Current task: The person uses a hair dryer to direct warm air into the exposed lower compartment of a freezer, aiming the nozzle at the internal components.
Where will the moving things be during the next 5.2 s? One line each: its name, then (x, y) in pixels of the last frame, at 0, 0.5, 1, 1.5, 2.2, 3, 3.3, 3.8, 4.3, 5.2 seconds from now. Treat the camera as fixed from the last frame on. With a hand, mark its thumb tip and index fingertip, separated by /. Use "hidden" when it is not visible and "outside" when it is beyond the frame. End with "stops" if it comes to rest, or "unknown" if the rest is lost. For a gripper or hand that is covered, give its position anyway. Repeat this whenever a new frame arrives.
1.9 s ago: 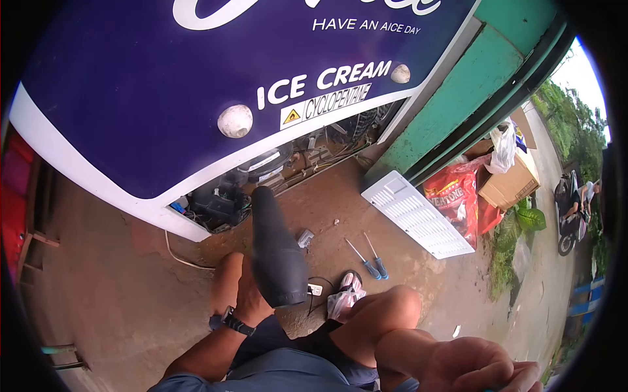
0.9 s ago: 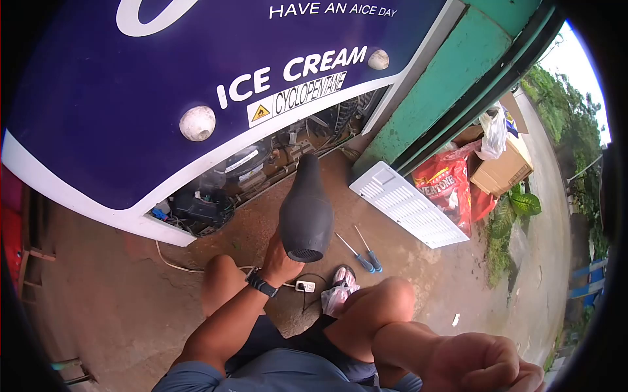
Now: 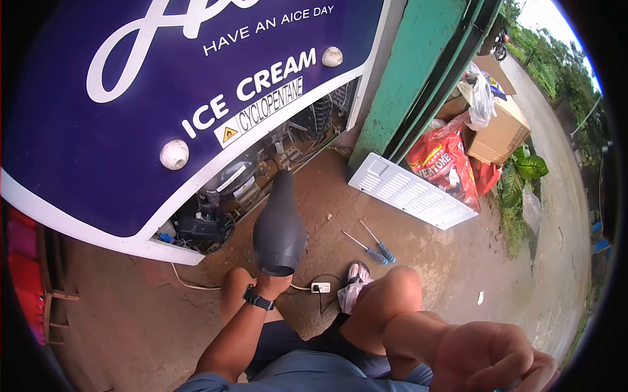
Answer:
black hair dryer: (279, 228) (283, 208) (305, 180) (308, 176) (289, 185) (304, 173) (299, 176) (291, 181) (295, 176) (300, 174)
left hand: (292, 255)/(293, 253) (299, 236)/(297, 237) (307, 206)/(300, 186) (313, 201)/(300, 179) (294, 209)/(288, 190) (309, 198)/(302, 179) (306, 201)/(296, 183) (294, 208)/(293, 193) (298, 202)/(297, 186) (302, 198)/(296, 182)

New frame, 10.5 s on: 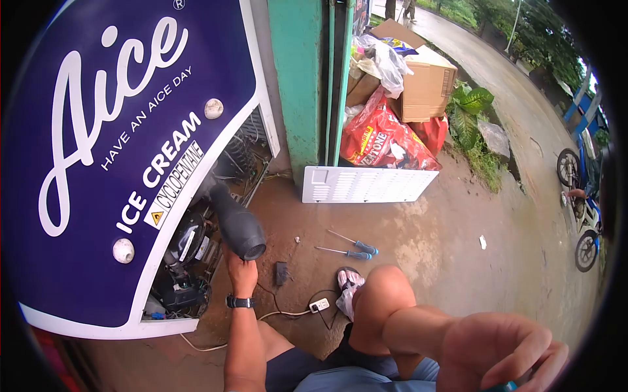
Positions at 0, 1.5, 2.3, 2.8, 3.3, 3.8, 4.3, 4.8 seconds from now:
left hand: (249, 248)/(240, 235) (253, 243)/(241, 233) (250, 244)/(239, 233) (251, 244)/(240, 234) (251, 243)/(239, 233) (246, 239)/(233, 231) stops

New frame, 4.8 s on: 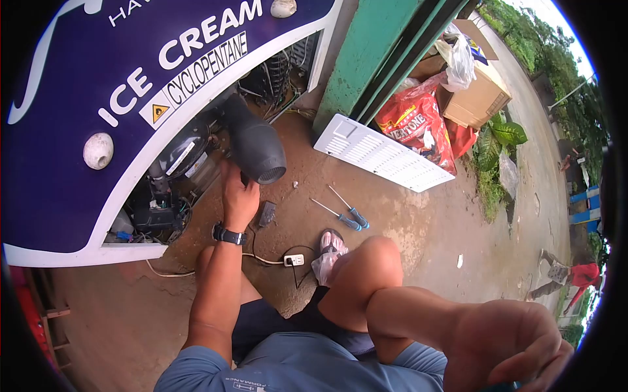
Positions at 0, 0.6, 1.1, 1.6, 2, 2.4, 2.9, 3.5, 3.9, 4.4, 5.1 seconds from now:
black hair dryer: (253, 143) (263, 143) (266, 145) (258, 149) (238, 158) (248, 155) (243, 164) (229, 163) (244, 153) (244, 152) (253, 150)
left hand: (259, 168)/(248, 155) (265, 170)/(252, 158) (263, 176)/(255, 158) (258, 179)/(249, 166) (247, 185)/(237, 168) (256, 182)/(248, 167) (258, 190)/(241, 169) (245, 188)/(243, 175) (254, 181)/(247, 164) (254, 179)/(249, 163) (263, 176)/(256, 159)

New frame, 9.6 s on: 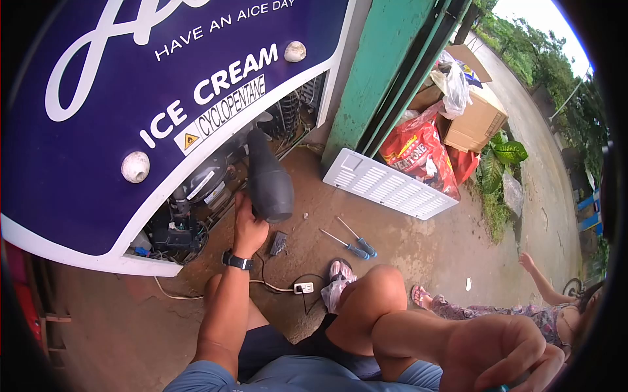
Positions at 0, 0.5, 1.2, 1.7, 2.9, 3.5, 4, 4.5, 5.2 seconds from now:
black hair dryer: (268, 179) (270, 178) (256, 183) (258, 187) (270, 187) (259, 189) (249, 189) (258, 183) (270, 172)
left hand: (273, 206)/(263, 190) (274, 202)/(265, 186) (266, 208)/(256, 194) (265, 209)/(263, 197) (273, 212)/(266, 198) (267, 212)/(259, 199) (262, 214)/(258, 207) (270, 209)/(264, 196) (280, 195)/(271, 181)

